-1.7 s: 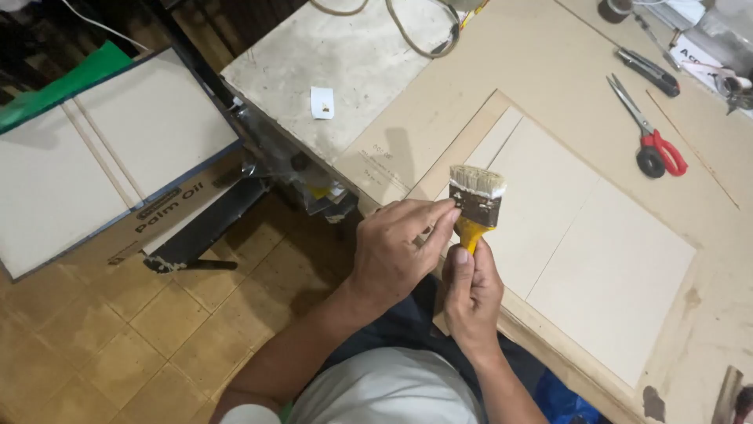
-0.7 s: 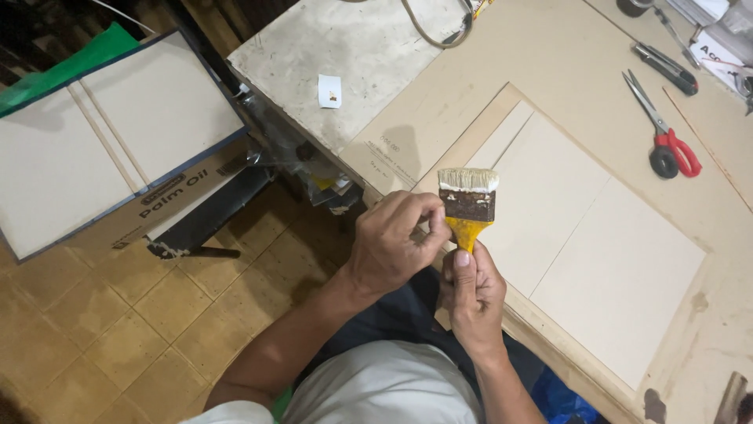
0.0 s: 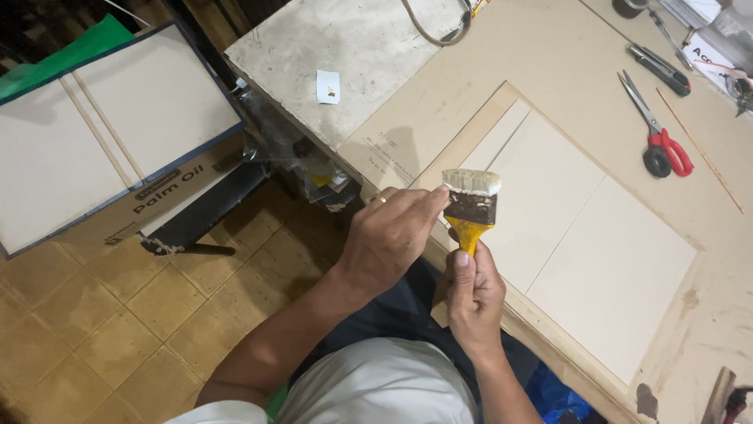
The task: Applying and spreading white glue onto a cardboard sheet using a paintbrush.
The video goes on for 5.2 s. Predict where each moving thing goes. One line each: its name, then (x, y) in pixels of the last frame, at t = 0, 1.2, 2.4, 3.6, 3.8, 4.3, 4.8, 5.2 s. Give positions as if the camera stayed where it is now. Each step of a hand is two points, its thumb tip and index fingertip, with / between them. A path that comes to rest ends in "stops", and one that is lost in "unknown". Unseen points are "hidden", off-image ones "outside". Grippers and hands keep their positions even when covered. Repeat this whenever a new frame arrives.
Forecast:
left hand: (440, 200)/(445, 193) (418, 194)/(422, 193) (446, 198)/(444, 208) (445, 205)/(437, 227) (445, 212)/(441, 225) (455, 219)/(453, 208) (447, 216)/(447, 218) (448, 213)/(447, 215)
right hand: (464, 255)/(450, 269) (461, 246)/(438, 236) (448, 259)/(433, 268) (451, 263)/(440, 279) (453, 263)/(444, 281) (458, 264)/(455, 243) (451, 259)/(454, 239) (454, 264)/(449, 240)

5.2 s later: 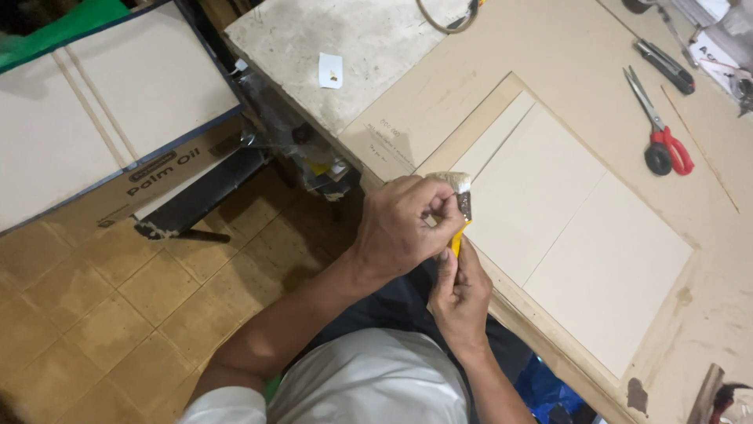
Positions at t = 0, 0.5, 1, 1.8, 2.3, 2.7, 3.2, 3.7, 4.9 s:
paintbrush with yellow handle: (461, 218) (458, 214) (452, 217) (448, 214) (453, 217) (454, 214) (459, 214) (460, 210) (473, 208)
left hand: (448, 202)/(447, 204) (440, 198)/(445, 202) (429, 196)/(424, 210) (434, 198)/(433, 201) (442, 217)/(437, 202) (442, 199)/(456, 195) (444, 195)/(442, 200) (431, 194)/(434, 201) (442, 198)/(441, 194)
right hand: (451, 255)/(447, 231) (452, 252)/(446, 227) (443, 256)/(437, 240) (444, 248)/(432, 235) (445, 253)/(438, 240) (450, 251)/(443, 231) (446, 250)/(448, 232) (458, 248)/(448, 231) (467, 246)/(463, 226)

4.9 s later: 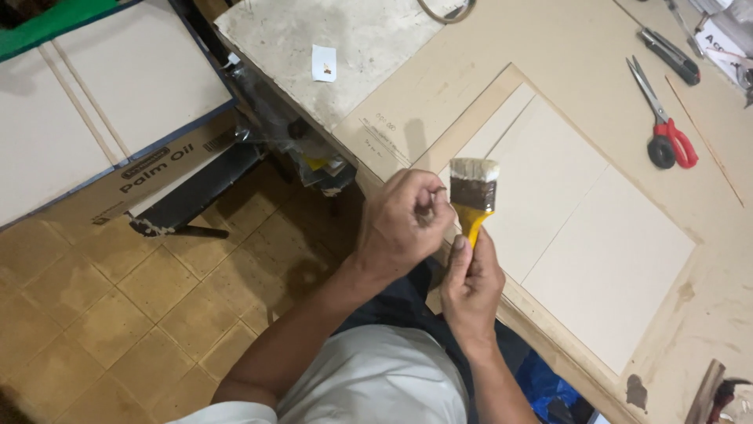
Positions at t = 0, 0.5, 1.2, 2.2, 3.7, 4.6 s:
paintbrush with yellow handle: (472, 205) (471, 205) (466, 214) (499, 211) (513, 230) (475, 219)
left hand: (439, 195)/(439, 191) (455, 193)/(457, 185) (445, 193)/(444, 187) (307, 57)/(308, 83) (305, 69)/(295, 87) (333, 117)/(328, 137)
right hand: (466, 244)/(462, 223) (465, 243)/(448, 224) (458, 248)/(466, 223) (489, 244)/(477, 262) (504, 264)/(491, 276) (481, 252)/(456, 239)

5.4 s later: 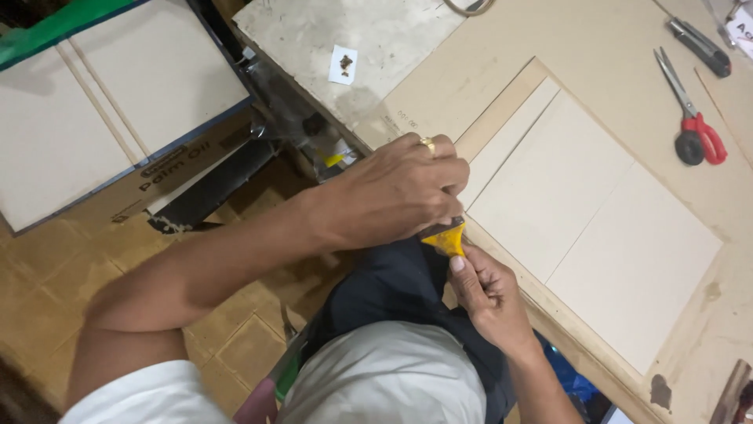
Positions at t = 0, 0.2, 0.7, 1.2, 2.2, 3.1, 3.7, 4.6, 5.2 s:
paintbrush with yellow handle: (446, 234) (438, 245) (441, 249) (436, 237) (430, 210) (406, 226) (417, 218) (410, 231) (436, 209)
left hand: (450, 201)/(426, 216) (442, 202)/(411, 218) (453, 198)/(432, 215) (419, 149)/(415, 165) (363, 222)/(371, 205) (372, 218)/(375, 209) (375, 214)/(377, 197) (368, 216)/(376, 216) (366, 218)/(368, 214)
right hand: (455, 259)/(450, 281) (453, 268)/(437, 284) (458, 267)/(434, 278) (460, 270)/(437, 274) (442, 243)/(421, 245) (411, 263)/(405, 272) (423, 252)/(413, 264) (409, 267)/(414, 285) (449, 241)/(422, 240)

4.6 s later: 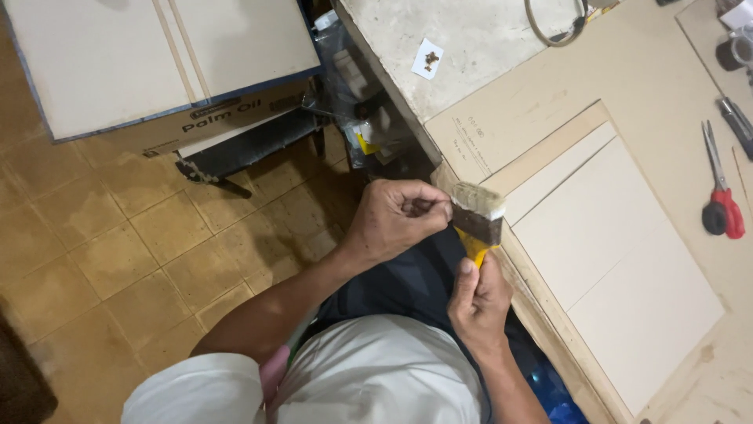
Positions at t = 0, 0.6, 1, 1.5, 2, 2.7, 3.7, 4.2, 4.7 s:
paintbrush with yellow handle: (475, 231) (497, 217) (492, 223) (492, 236) (488, 226) (483, 239) (500, 226) (516, 244) (505, 245)
left hand: (446, 207)/(453, 209) (441, 209)/(443, 205) (459, 216)/(464, 200) (461, 223)/(465, 208) (465, 218)/(473, 203) (466, 231)/(473, 213) (461, 221)/(468, 204) (369, 174)/(382, 191) (414, 119)/(405, 128)
right hand: (470, 264)/(464, 283) (504, 249)/(475, 243) (490, 254)/(468, 242) (487, 266)/(463, 254) (494, 257)/(466, 250) (491, 267)/(462, 266) (504, 255)/(481, 253) (523, 271)/(501, 283) (511, 270)/(491, 284)

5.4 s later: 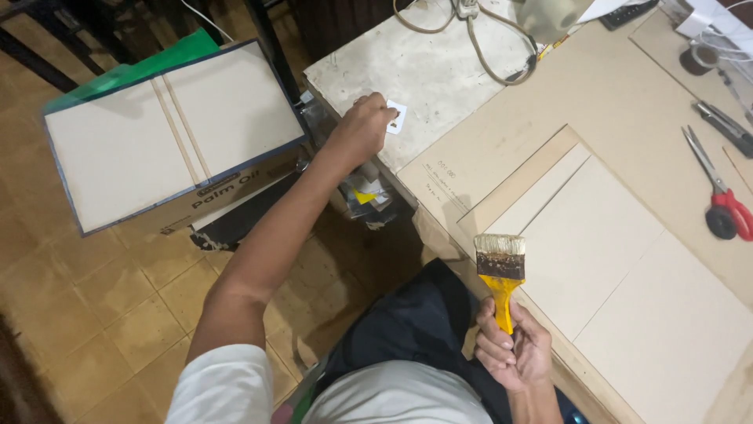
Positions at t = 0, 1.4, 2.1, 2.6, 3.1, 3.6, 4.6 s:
paintbrush with yellow handle: (500, 274) (500, 271) (474, 270) (472, 282) (478, 286) (478, 280) (483, 275)
left hand: (373, 121)/(387, 121) (392, 118)/(382, 116) (406, 268)/(408, 233) (464, 283)/(444, 216) (453, 279)/(437, 208) (468, 285)/(431, 205) (466, 281)/(457, 253)
right hand: (512, 301)/(489, 312) (509, 295)/(487, 307) (491, 292)/(462, 317) (483, 302)/(452, 326) (488, 308)/(459, 336) (490, 303)/(460, 332) (493, 300)/(460, 324)

